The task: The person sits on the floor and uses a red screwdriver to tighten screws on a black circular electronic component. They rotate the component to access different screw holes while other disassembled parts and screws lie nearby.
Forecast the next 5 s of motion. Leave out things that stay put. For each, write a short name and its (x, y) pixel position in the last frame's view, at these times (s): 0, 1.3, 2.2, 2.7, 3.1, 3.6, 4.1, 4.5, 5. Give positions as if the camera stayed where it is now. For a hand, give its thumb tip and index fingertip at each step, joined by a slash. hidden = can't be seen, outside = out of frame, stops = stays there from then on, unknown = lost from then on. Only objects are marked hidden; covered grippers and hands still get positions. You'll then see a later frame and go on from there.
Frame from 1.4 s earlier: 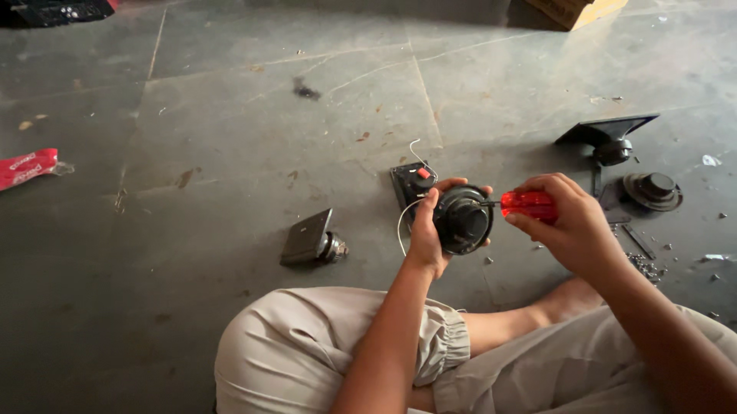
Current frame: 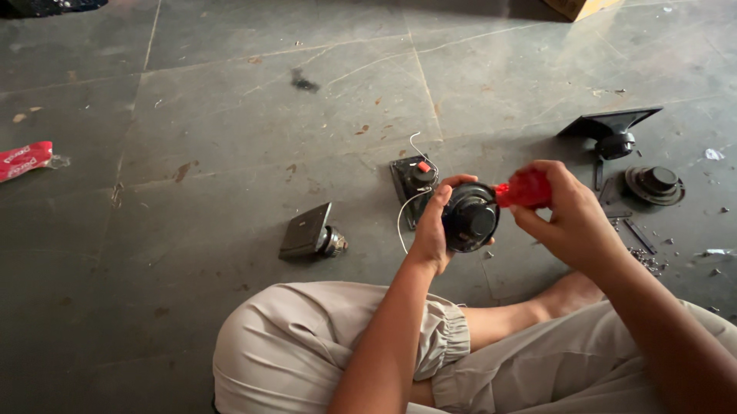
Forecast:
right hand: (511, 209)/(526, 168) (523, 214)/(526, 177) (514, 212)/(524, 166) (511, 189)/(528, 172) (519, 207)/(525, 171) (498, 209)/(521, 197) (501, 214)/(528, 191) (520, 204)/(523, 164) (512, 175)/(530, 160)

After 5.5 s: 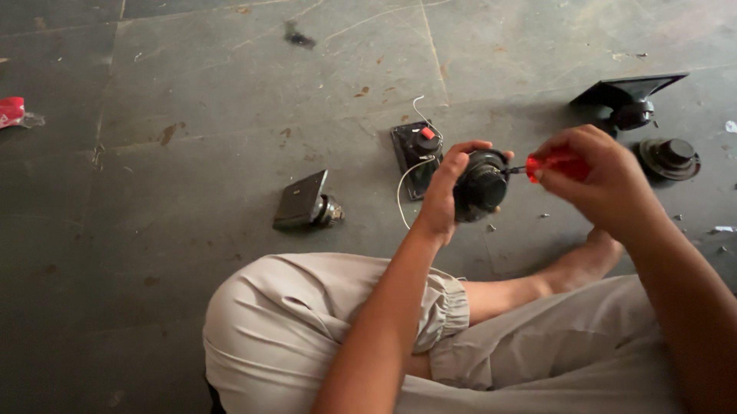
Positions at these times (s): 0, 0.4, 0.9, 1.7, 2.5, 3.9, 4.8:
black round speaker driver: (480, 184) (489, 226) (471, 188) (473, 204) (476, 199) (484, 178) (449, 188)
red screwdriver: (550, 167) (628, 151) (622, 158) (555, 175) (542, 173) (623, 149) (525, 184)
left hand: (461, 152)/(487, 145) (493, 241)/(495, 216) (481, 175)/(479, 156) (440, 173)/(470, 156) (447, 170)/(472, 152) (506, 179)/(496, 152) (405, 175)/(434, 142)
right hand: (547, 176)/(549, 152) (631, 151)/(634, 139) (622, 153)/(626, 142) (547, 174)/(549, 161) (530, 173)/(540, 156) (628, 140)/(635, 135) (515, 189)/(523, 171)

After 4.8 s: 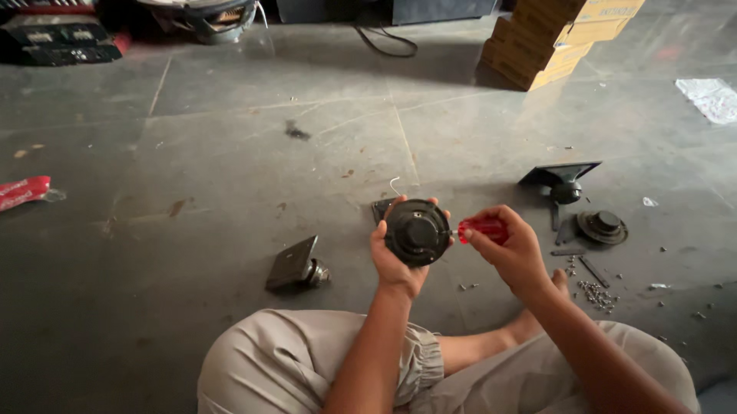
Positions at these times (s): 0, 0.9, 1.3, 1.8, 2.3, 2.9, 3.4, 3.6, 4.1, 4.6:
black round speaker driver: (417, 232) (424, 233) (426, 231) (433, 232) (428, 232) (440, 228) (440, 220) stops
red screwdriver: (479, 231) (476, 231) (481, 235) (480, 234) (470, 236) (478, 231) (484, 215) (488, 207) (476, 216) (487, 205)
left hand: (380, 222)/(403, 197) (395, 217)/(414, 198) (399, 219)/(418, 195) (405, 217)/(424, 196) (397, 217)/(418, 199) (404, 211)/(427, 192) (406, 206)/(428, 186) (403, 206)/(418, 184) stops
right hand: (471, 235)/(477, 221) (467, 236)/(477, 219) (473, 235)/(487, 243) (468, 242)/(482, 228) (467, 247)/(468, 226) (494, 236)/(475, 225) (506, 212)/(477, 206) (499, 220)/(494, 203) (498, 217)/(475, 200) (502, 216)/(474, 196)

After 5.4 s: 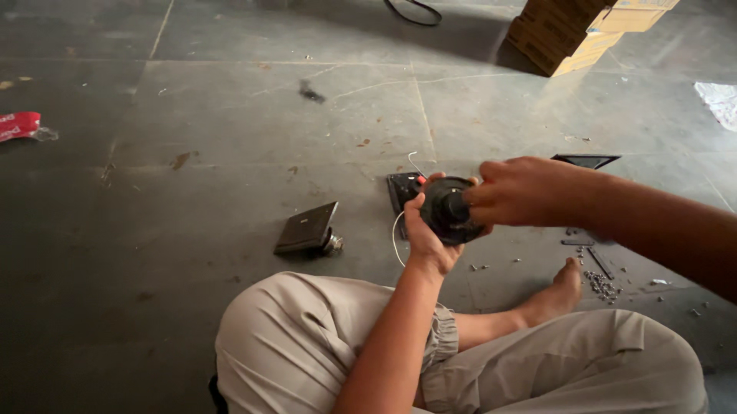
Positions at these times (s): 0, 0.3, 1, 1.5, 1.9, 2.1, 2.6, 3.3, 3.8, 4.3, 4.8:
red screwdriver: (492, 206) (491, 207) (482, 191) (474, 197) (492, 179) (486, 191) (490, 188) (508, 178) (502, 182) (495, 180) (496, 175)
right hand: (505, 210)/(482, 210) (499, 212)/(475, 194) (481, 205)/(470, 179) (488, 206)/(473, 190) (476, 179)/(487, 164) (473, 175)/(505, 178) (492, 206)/(464, 177) (492, 187)/(507, 164) (493, 184)/(507, 167) (487, 190)/(500, 168) (486, 179)/(500, 161)

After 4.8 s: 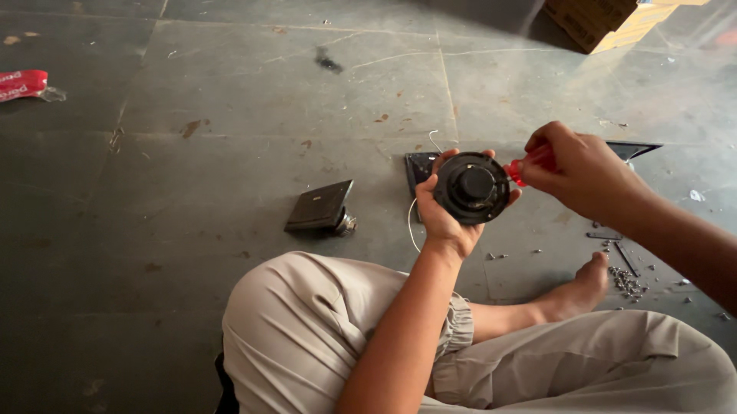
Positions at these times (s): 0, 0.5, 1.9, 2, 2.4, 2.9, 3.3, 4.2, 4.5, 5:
red screwdriver: (530, 164) (521, 178) (519, 176) (523, 171) (515, 186) (522, 171) (521, 182) (518, 178) (512, 180) (521, 160)
right hand: (519, 168)/(535, 149) (533, 184)/(533, 172) (519, 191)/(505, 167) (524, 190)/(503, 157) (508, 185)/(533, 168) (505, 185)/(525, 164) (521, 202)/(498, 166) (506, 196)/(501, 159) (505, 179)/(526, 174) (501, 176)/(516, 158)

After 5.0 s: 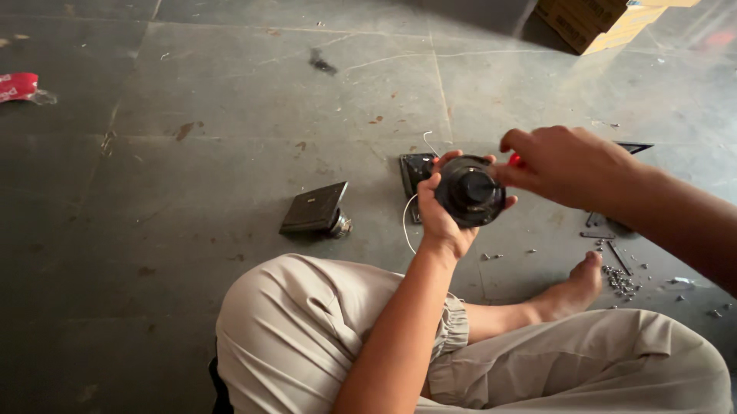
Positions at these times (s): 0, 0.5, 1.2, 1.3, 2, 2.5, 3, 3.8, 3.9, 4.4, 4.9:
red screwdriver: (516, 161) (523, 173) (514, 166) (508, 182) (512, 180) (513, 174) (510, 173) (519, 168) (516, 163) (527, 165) (529, 165)
right hand: (497, 177)/(511, 159) (507, 187)/(520, 158) (506, 186)/(510, 162) (515, 182)/(534, 171) (506, 193)/(490, 166) (505, 188)/(493, 164) (501, 185)/(508, 161) (502, 183)/(516, 149) (499, 176)/(518, 142) (514, 175)/(528, 140) (516, 178)/(538, 144)

